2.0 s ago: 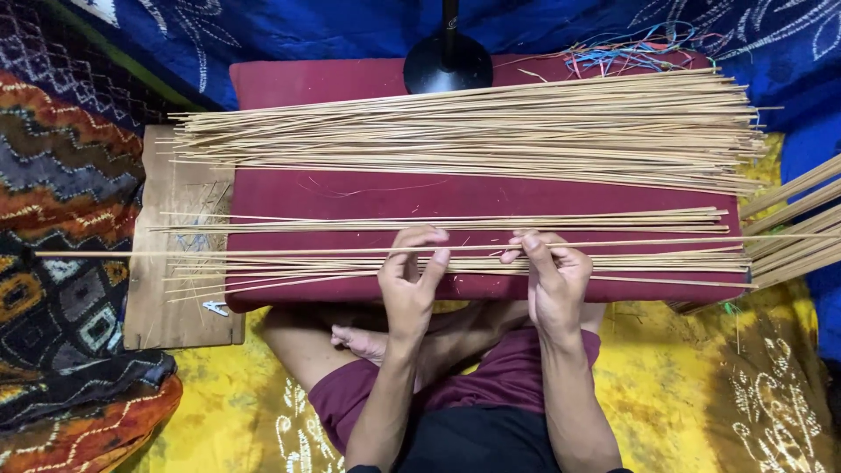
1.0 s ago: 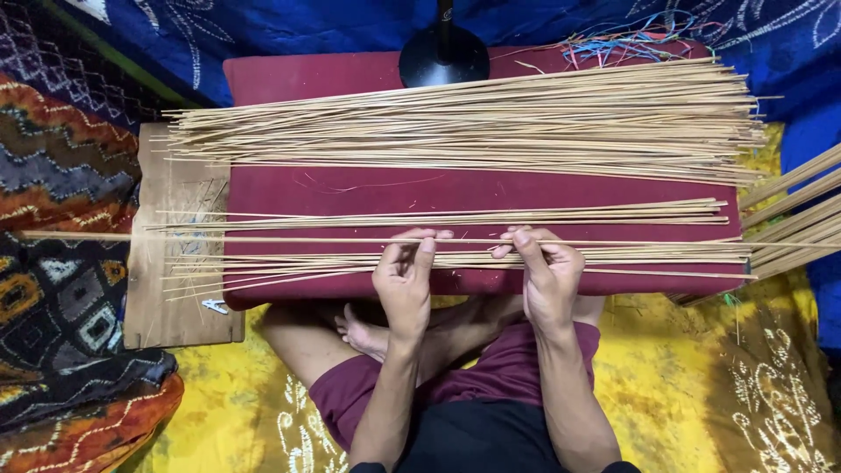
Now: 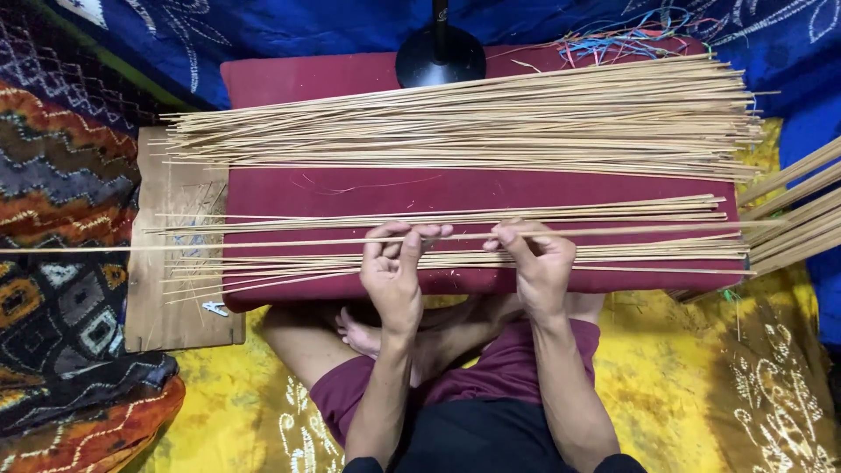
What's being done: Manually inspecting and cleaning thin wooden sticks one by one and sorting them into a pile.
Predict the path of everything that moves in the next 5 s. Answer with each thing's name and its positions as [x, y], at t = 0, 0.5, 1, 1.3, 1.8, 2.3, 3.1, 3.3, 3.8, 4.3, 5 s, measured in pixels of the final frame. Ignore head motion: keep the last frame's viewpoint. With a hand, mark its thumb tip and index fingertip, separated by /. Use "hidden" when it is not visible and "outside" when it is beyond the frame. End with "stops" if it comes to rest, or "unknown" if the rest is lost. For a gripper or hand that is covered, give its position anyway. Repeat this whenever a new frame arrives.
long thin wooden stick: [381, 240] [401, 241] [386, 253] [379, 260] [426, 250] [402, 263] [436, 249] [408, 252] [397, 260] [404, 266] [409, 262]
left hand: [416, 231]/[409, 223] [412, 226]/[406, 229] [428, 245]/[424, 247] [441, 246]/[437, 249] [429, 246]/[429, 248] [439, 252]/[439, 257] [415, 244]/[421, 245] [416, 245]/[422, 242] [432, 248]/[435, 247] [449, 253]/[451, 258] [449, 249]/[454, 253]
right hand: [500, 230]/[494, 236] [484, 241]/[478, 247] [504, 234]/[493, 235] [459, 246]/[451, 257] [469, 253]/[461, 246] [477, 241]/[467, 242] [464, 256]/[460, 254] [475, 256]/[469, 244] [488, 248]/[480, 243] [482, 248]/[492, 251] [494, 241]/[489, 245]

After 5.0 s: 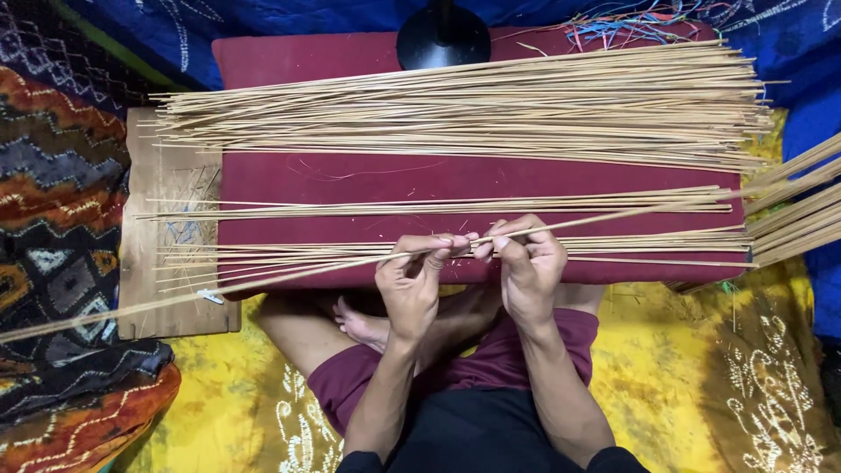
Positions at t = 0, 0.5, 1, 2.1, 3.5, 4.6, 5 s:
left hand: [452, 241]/[456, 245] [459, 241]/[463, 243] [439, 234]/[446, 234] [454, 238]/[460, 242] [455, 243]/[445, 249] [445, 233]/[435, 239] [451, 235]/[443, 241]
right hand: [498, 234]/[492, 238] [497, 222]/[488, 237] [483, 242]/[474, 244] [539, 232]/[484, 269] [484, 238]/[482, 240] [487, 239]/[483, 234] [483, 226]/[478, 237]

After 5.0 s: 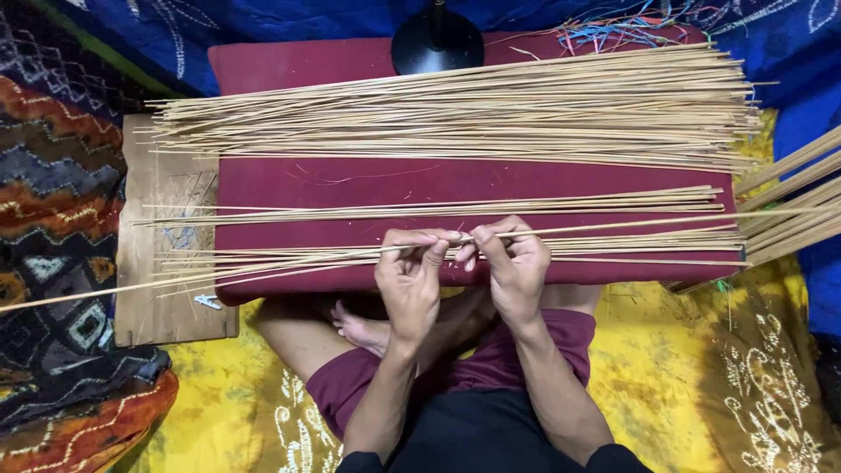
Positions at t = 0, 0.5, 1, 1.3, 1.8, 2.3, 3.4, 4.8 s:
long thin wooden stick: [410, 246] [367, 236] [345, 233] [331, 242] [294, 245] [241, 238] [188, 236] [142, 242]
left hand: [447, 236]/[439, 242] [399, 227]/[388, 228] [411, 229]/[384, 232] [414, 231]/[388, 233] [422, 232]/[398, 227] [419, 233]/[402, 233] [434, 229]/[400, 215] [425, 227]/[401, 229]
right hand: [478, 227]/[474, 238] [501, 219]/[481, 217] [488, 236]/[477, 238] [495, 229]/[480, 233] [491, 229]/[478, 231] [489, 238]/[482, 237] [515, 223]/[504, 229] [515, 233]/[498, 240]

